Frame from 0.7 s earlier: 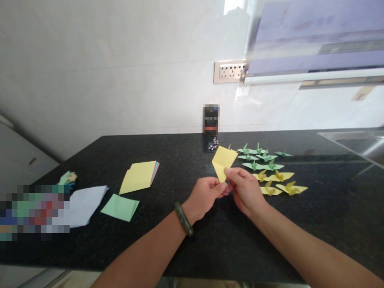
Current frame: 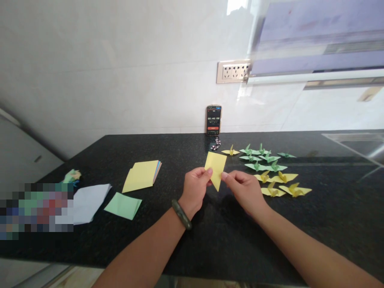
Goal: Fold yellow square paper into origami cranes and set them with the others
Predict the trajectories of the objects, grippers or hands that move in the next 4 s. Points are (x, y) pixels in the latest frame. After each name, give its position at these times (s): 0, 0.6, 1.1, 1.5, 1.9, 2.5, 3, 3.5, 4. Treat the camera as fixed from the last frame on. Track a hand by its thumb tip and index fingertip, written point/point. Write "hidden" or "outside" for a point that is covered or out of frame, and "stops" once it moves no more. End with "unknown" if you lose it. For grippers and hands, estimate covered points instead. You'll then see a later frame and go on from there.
folded yellow origami paper: (215, 168) (214, 169) (217, 168) (226, 179) (223, 182) (223, 174) (218, 170) (221, 173) (221, 168)
left hand: (215, 169)/(215, 176) (213, 168)/(212, 177) (216, 170)/(215, 179) (222, 176)/(224, 182) (223, 176)/(222, 186) (225, 182)/(223, 177) (218, 173)/(215, 170) (217, 173)/(218, 171) (222, 176)/(223, 169)

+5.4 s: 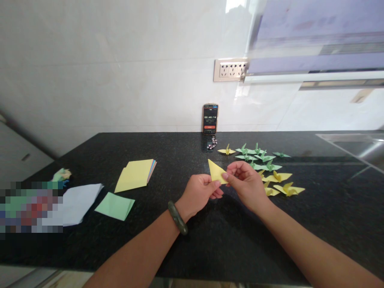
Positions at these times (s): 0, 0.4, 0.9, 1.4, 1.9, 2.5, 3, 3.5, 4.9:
folded yellow origami paper: (217, 172) (218, 174) (220, 173) (219, 172) (219, 171) (216, 170) (215, 169) (219, 174) (228, 178)
left hand: (223, 182)/(222, 189) (224, 182)/(222, 191) (225, 182)/(223, 189) (223, 179)/(221, 191) (223, 181)/(223, 193) (219, 176)/(219, 187) (218, 175)/(217, 187) (225, 183)/(225, 191) (223, 188)/(219, 198)
right hand: (222, 174)/(229, 170) (221, 176)/(223, 177) (223, 174)/(226, 181) (219, 179)/(223, 186) (221, 176)/(226, 187) (219, 180)/(222, 184) (235, 162)/(227, 177) (221, 177)/(225, 185) (224, 180)/(229, 182)

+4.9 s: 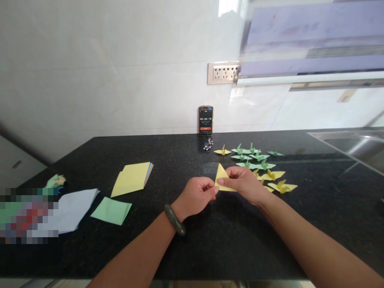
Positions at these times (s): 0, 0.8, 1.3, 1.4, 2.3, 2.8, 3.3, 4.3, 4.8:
folded yellow origami paper: (223, 178) (228, 188) (226, 186) (213, 169) (209, 172) (209, 172) (216, 175) (218, 171) (216, 177)
left hand: (219, 188)/(215, 198) (221, 196)/(218, 204) (220, 191)/(216, 199) (216, 182)/(214, 189) (215, 179)/(214, 176) (215, 178)/(213, 176) (213, 182)/(216, 181) (210, 172)/(217, 185) (211, 173)/(217, 189)
right hand: (219, 180)/(225, 182) (222, 180)/(223, 179) (224, 165)/(220, 171) (222, 168)/(220, 175) (223, 175)/(220, 172) (224, 176)/(216, 174) (219, 181)/(222, 180) (216, 182)/(216, 187) (216, 186)/(215, 190)

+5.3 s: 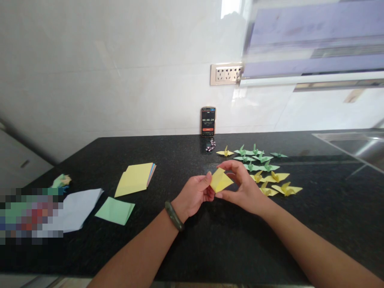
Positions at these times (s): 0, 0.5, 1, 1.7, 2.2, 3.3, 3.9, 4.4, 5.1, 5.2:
left hand: (213, 173)/(216, 186) (220, 186)/(221, 197) (225, 185)/(222, 184) (226, 189)/(224, 194) (223, 184)/(220, 194) (218, 181)/(216, 185) (225, 189)/(221, 198) (221, 181)/(218, 190) (217, 181)/(213, 192) (222, 185)/(216, 196)
right hand: (219, 192)/(223, 165) (222, 185)/(223, 187) (220, 180)/(227, 184) (222, 175)/(230, 184) (219, 181)/(221, 183) (218, 182)/(221, 191) (221, 177)/(224, 185) (218, 181)/(220, 183) (227, 170)/(229, 176) (220, 179)/(224, 181)

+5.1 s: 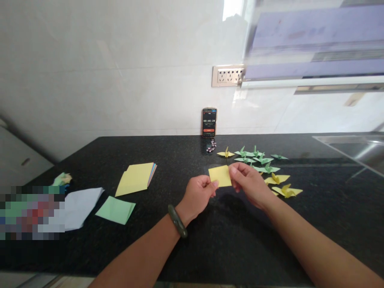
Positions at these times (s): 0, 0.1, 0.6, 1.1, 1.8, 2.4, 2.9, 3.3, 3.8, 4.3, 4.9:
folded yellow origami paper: (220, 176) (225, 181) (225, 182) (222, 186) (225, 177) (223, 178) (222, 178) (224, 178) (223, 179) (220, 185) (214, 179)
left hand: (218, 181)/(214, 193) (222, 186)/(217, 197) (223, 185)/(219, 199) (216, 176)/(216, 189) (217, 176)/(224, 183) (219, 179)/(222, 182) (215, 174)/(222, 179) (215, 175)/(222, 180) (217, 178)/(222, 180) (222, 183)/(218, 177) (216, 176)/(212, 175)
right hand: (228, 171)/(229, 177) (221, 180)/(225, 182) (226, 171)/(226, 181) (219, 181)/(223, 189) (226, 172)/(227, 179) (224, 174)/(226, 181) (225, 172)/(227, 181) (225, 172)/(227, 181) (225, 172)/(227, 181) (223, 179)/(222, 170) (221, 179)/(224, 177)

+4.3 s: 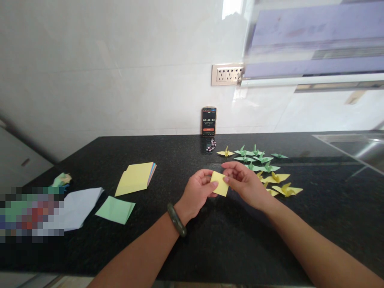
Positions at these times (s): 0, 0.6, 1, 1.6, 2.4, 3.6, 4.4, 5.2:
folded yellow origami paper: (220, 184) (214, 178) (213, 177) (219, 182) (216, 187) (214, 189) (215, 186) (215, 186)
left hand: (221, 182)/(217, 177) (216, 175)/(211, 175) stops
right hand: (223, 178)/(222, 169) (221, 178)/(223, 176) (223, 178)/(218, 172) (224, 178)/(217, 175) (225, 187)/(212, 184) (221, 190)/(210, 188) (216, 183)/(220, 182) (216, 184)/(215, 183)

